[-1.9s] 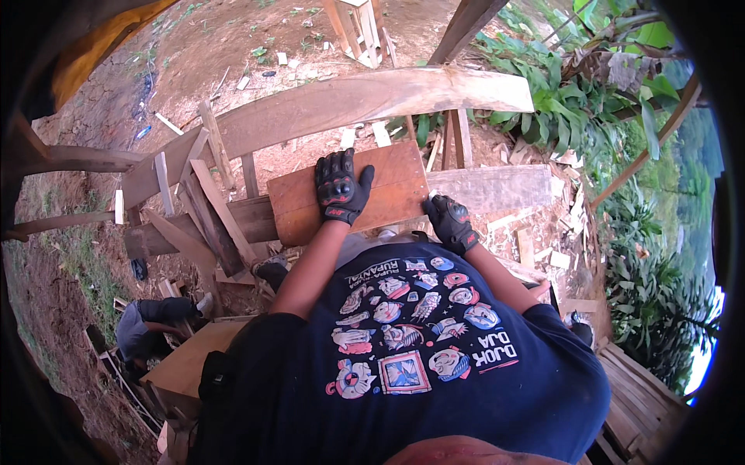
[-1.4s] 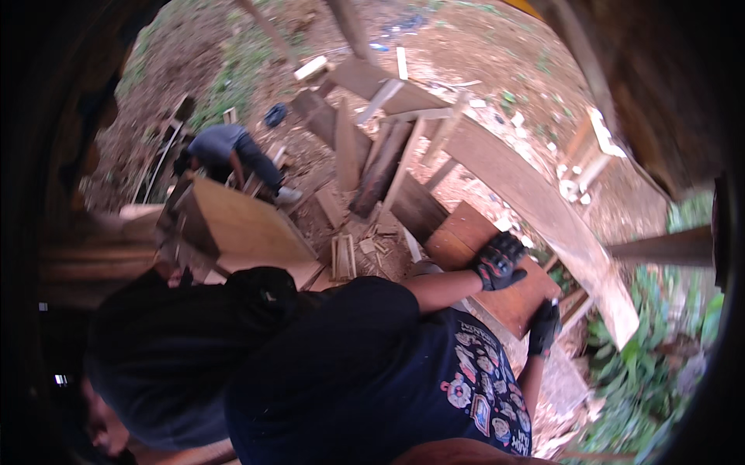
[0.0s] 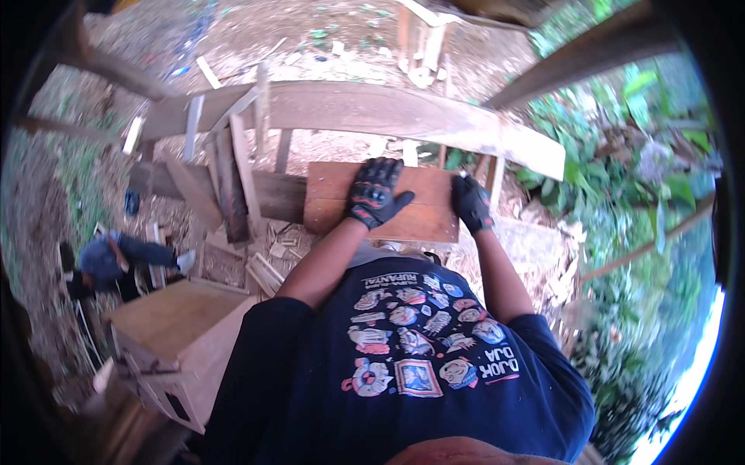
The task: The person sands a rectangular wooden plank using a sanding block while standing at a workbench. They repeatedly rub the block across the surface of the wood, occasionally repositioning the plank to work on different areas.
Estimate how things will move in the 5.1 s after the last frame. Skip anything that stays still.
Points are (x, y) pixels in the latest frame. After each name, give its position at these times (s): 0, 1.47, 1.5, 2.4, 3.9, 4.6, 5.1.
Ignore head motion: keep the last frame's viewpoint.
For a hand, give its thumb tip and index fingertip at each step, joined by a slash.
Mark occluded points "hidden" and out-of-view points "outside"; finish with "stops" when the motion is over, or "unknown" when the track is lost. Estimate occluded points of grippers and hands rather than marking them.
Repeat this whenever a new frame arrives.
small sanding block: (460, 180) (491, 220) (492, 218) (450, 217) (451, 194) (448, 232) (450, 190)
right hand: (452, 179)/(457, 182) (494, 213)/(489, 216) (499, 212)/(493, 215) (446, 220)/(447, 221) (448, 199)/(449, 198) (446, 231)/(447, 232) (449, 192)/(449, 191)

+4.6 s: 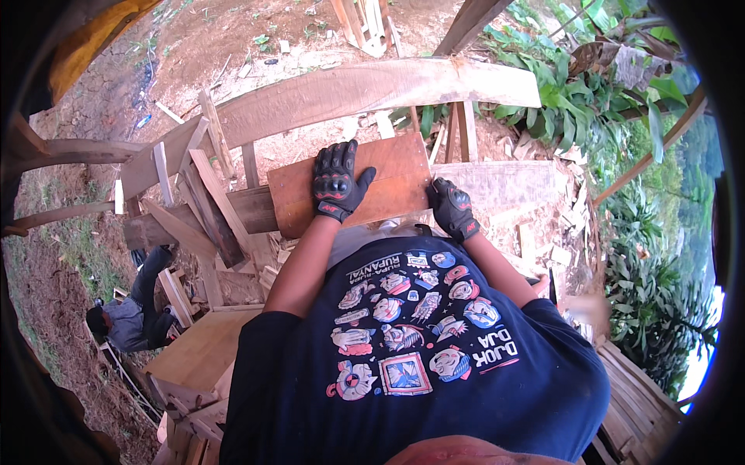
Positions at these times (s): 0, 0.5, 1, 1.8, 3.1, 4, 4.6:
small sanding block: (432, 189) (421, 146) (425, 152) (424, 158) (450, 104) (428, 156) (425, 135)
right hand: (430, 189)/(432, 190) (420, 149)/(421, 147) (421, 154)/(424, 156) (421, 164)/(424, 167) (449, 98)/(452, 103) (426, 155)/(427, 160) (422, 129)/(423, 136)

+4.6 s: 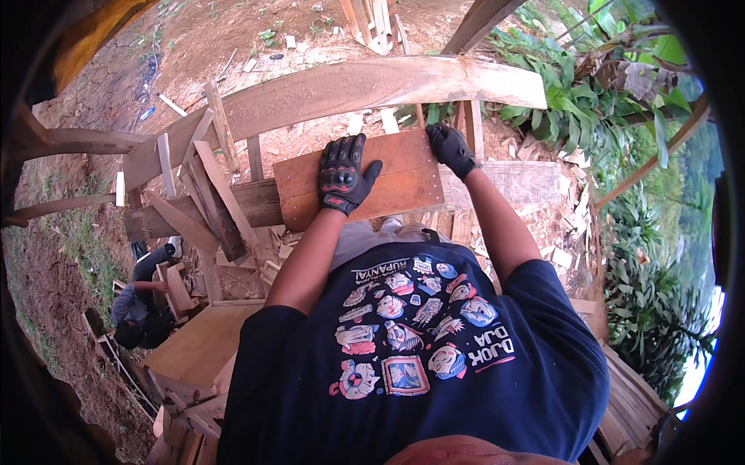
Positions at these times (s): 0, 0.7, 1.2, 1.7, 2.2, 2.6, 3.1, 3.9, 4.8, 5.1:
reddish-brown rectangular wooden plank: (359, 179) (359, 179) (359, 179) (359, 179) (359, 179) (359, 179) (353, 183) (356, 176) (356, 140) (356, 142)
small sanding block: (432, 133) (442, 191) (431, 146) (432, 169) (430, 190) (435, 184) (476, 169) (394, 126) (414, 168) (420, 162)
left hand: (378, 164)/(360, 135) (376, 165)/(359, 137) (373, 165)/(357, 138) (368, 162)/(352, 135) (365, 160)/(351, 134) (371, 163)/(354, 135) (307, 185)/(272, 174) (358, 214)/(345, 205) (324, 128)/(312, 125) (373, 156)/(356, 135)
right hand: (429, 127)/(429, 133) (440, 184)/(438, 191) (431, 141)/(431, 151) (429, 165)/(427, 172) (429, 191)/(426, 194) (434, 182)/(435, 189) (483, 159)/(482, 164) (386, 122)/(392, 122) (414, 157)/(414, 167) (429, 162)/(426, 161)

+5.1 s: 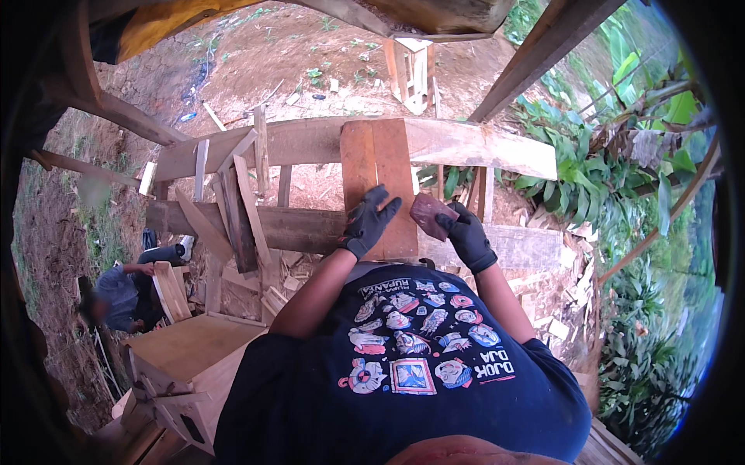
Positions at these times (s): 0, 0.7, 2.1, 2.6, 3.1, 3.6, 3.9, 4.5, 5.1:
small sanding block: (432, 215) (412, 197) (417, 217) (405, 130) (418, 215) (404, 135) (416, 236) (403, 137) (408, 155)
left hand: (392, 204)/(380, 183) (401, 202)/(407, 205) (381, 206)/(366, 187) stops
right hand: (439, 216)/(437, 215) (420, 199)/(422, 177) (411, 216)/(413, 213) (401, 130)/(405, 134) (414, 214)/(416, 212) (403, 131)/(407, 139) (410, 234)/(415, 236) (403, 139)/(404, 140) (404, 151)/(408, 158)

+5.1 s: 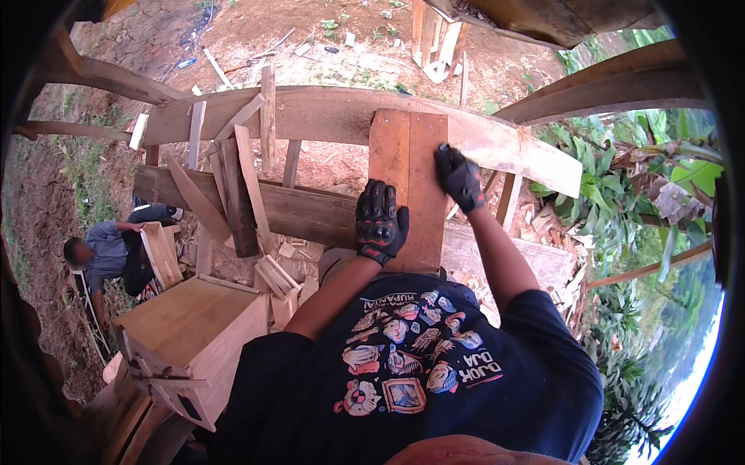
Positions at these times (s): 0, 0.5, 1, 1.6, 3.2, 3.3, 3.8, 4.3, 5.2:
small sanding block: (442, 155) (441, 164) (442, 161) (435, 236) (450, 115) (447, 134) (444, 236) (446, 126) (446, 142)
right hand: (440, 151)/(441, 157) (444, 174)/(440, 165) (438, 161)/(441, 163) (436, 243)/(434, 233) (447, 113)/(446, 121) (444, 135)/(445, 142) (441, 230)/(440, 235) (443, 125)/(444, 132) (444, 143)/(444, 145)

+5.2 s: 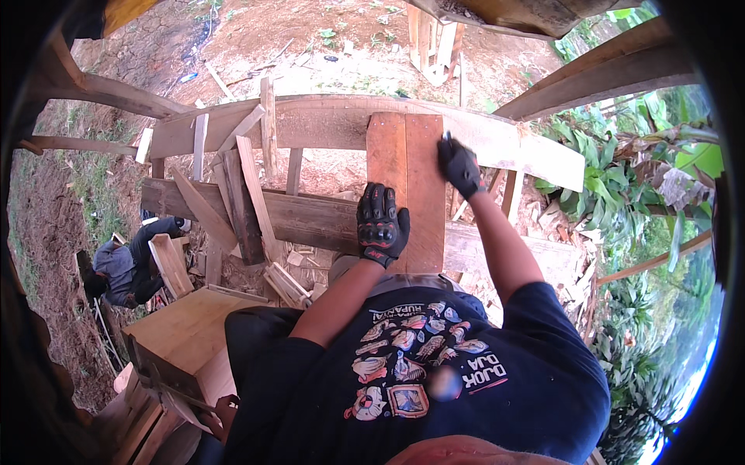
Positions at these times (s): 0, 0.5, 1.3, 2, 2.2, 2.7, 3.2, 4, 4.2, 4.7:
small sanding block: (445, 143) (445, 250) (444, 153) (444, 112) (442, 124) (448, 199) (446, 171) (443, 116) (445, 177) (446, 161)
right hand: (442, 145)/(442, 146) (440, 259)/(443, 259) (441, 151)/(443, 154) (441, 107)/(444, 111) (440, 125)/(443, 126) (443, 202)/(446, 202) (443, 169)/(445, 174) (440, 116)/(442, 118) (442, 180)/(444, 182) (443, 159)/(445, 164)

